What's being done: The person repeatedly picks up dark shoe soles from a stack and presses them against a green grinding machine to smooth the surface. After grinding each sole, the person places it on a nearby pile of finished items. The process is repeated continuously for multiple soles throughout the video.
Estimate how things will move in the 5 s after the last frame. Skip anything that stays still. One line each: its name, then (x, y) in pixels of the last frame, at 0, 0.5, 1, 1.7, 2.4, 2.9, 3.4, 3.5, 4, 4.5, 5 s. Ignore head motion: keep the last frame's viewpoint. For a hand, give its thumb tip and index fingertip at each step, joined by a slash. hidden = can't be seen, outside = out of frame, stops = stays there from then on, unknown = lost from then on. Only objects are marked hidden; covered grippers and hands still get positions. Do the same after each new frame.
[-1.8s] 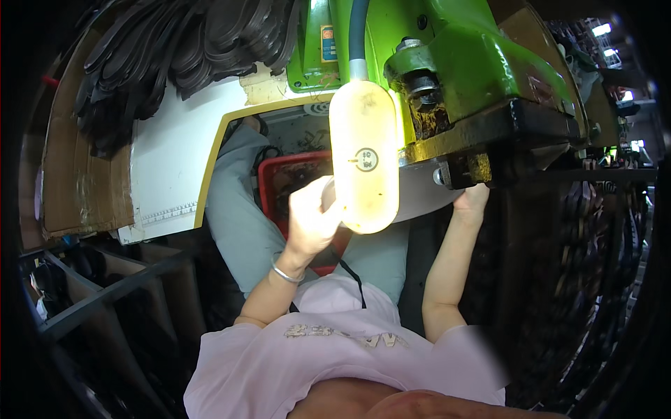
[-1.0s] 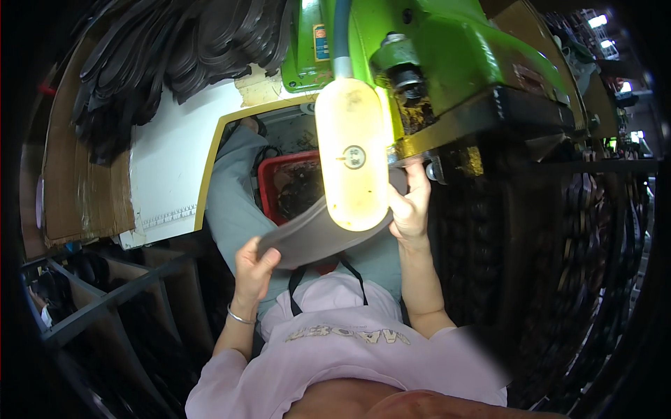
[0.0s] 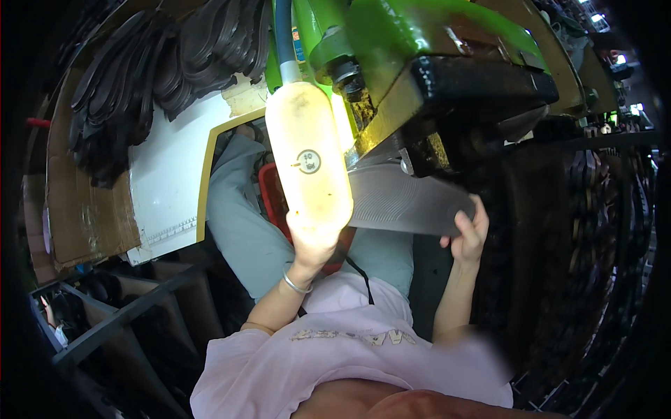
dark brown shoe sole: (390, 201) (327, 207) (357, 225) (409, 56) hidden hidden hidden hidden hidden hidden hidden
dark brown shoe sole: hidden hidden hidden (200, 28) (336, 233) (383, 213) (376, 189) (357, 195) (341, 222) (376, 224) (382, 191)
left hand: (343, 206)/(332, 184) (266, 214)/(261, 197) (350, 270)/(346, 262) (200, 69)/(184, 63) (321, 241)/(308, 191) (368, 198)/(366, 184) (327, 201)/(320, 179) (307, 213)/(301, 191) (326, 236)/(323, 209) (346, 206)/(340, 189) (330, 191)/(325, 170)
right hand: (459, 212)/(457, 200) (397, 176)/(396, 153) (352, 180)/(360, 157) (422, 112)/(413, 107) (373, 240)/(371, 212) (388, 262)/(390, 230) (447, 170)/(451, 152) (433, 168)/(437, 149) (357, 180)/(366, 151) (400, 267)/(402, 251) (457, 150)/(456, 137)

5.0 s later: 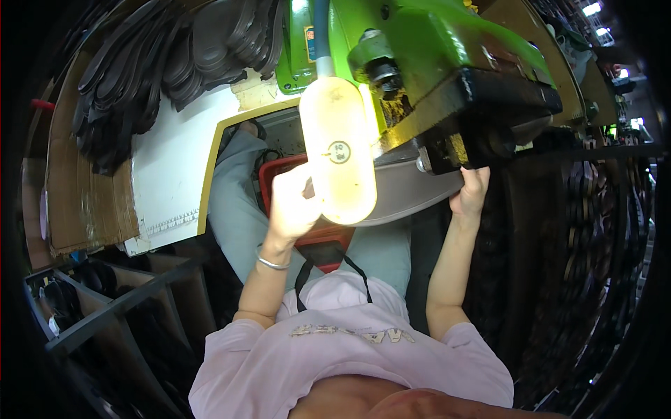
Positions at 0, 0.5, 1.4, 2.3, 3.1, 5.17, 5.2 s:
dark brown shoe sole: (388, 192) (316, 214) (506, 155) hidden hidden hidden hidden
dark brown shoe sole: hidden (219, 26) (219, 26) (315, 224) (393, 216) (381, 194) (379, 192)
left hand: (338, 189)/(334, 168) (252, 219)/(244, 212) (258, 66)/(241, 57) (264, 250)/(263, 246) (361, 197)/(356, 184) (328, 199)/(318, 175) (321, 197)/(313, 177)
right hand: (462, 155)/(460, 143) (373, 180)/(382, 151) (508, 171)/(521, 153) (374, 196)/(364, 183) (413, 253)/(418, 222) (449, 175)/(448, 161) (443, 171)/(443, 155)

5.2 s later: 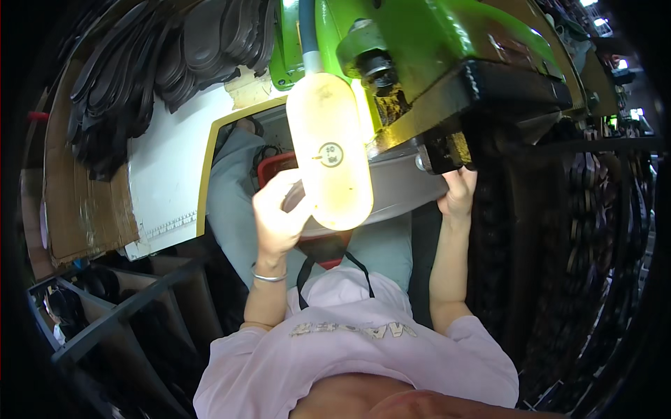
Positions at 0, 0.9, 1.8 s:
dark brown shoe sole: (375, 189) (391, 197) (359, 228)
left hand: (316, 196)/(308, 175) (339, 189)/(330, 184) (351, 264)/(347, 253)
right hand: (441, 164)/(441, 148) (466, 149)/(461, 140) (362, 170)/(376, 142)

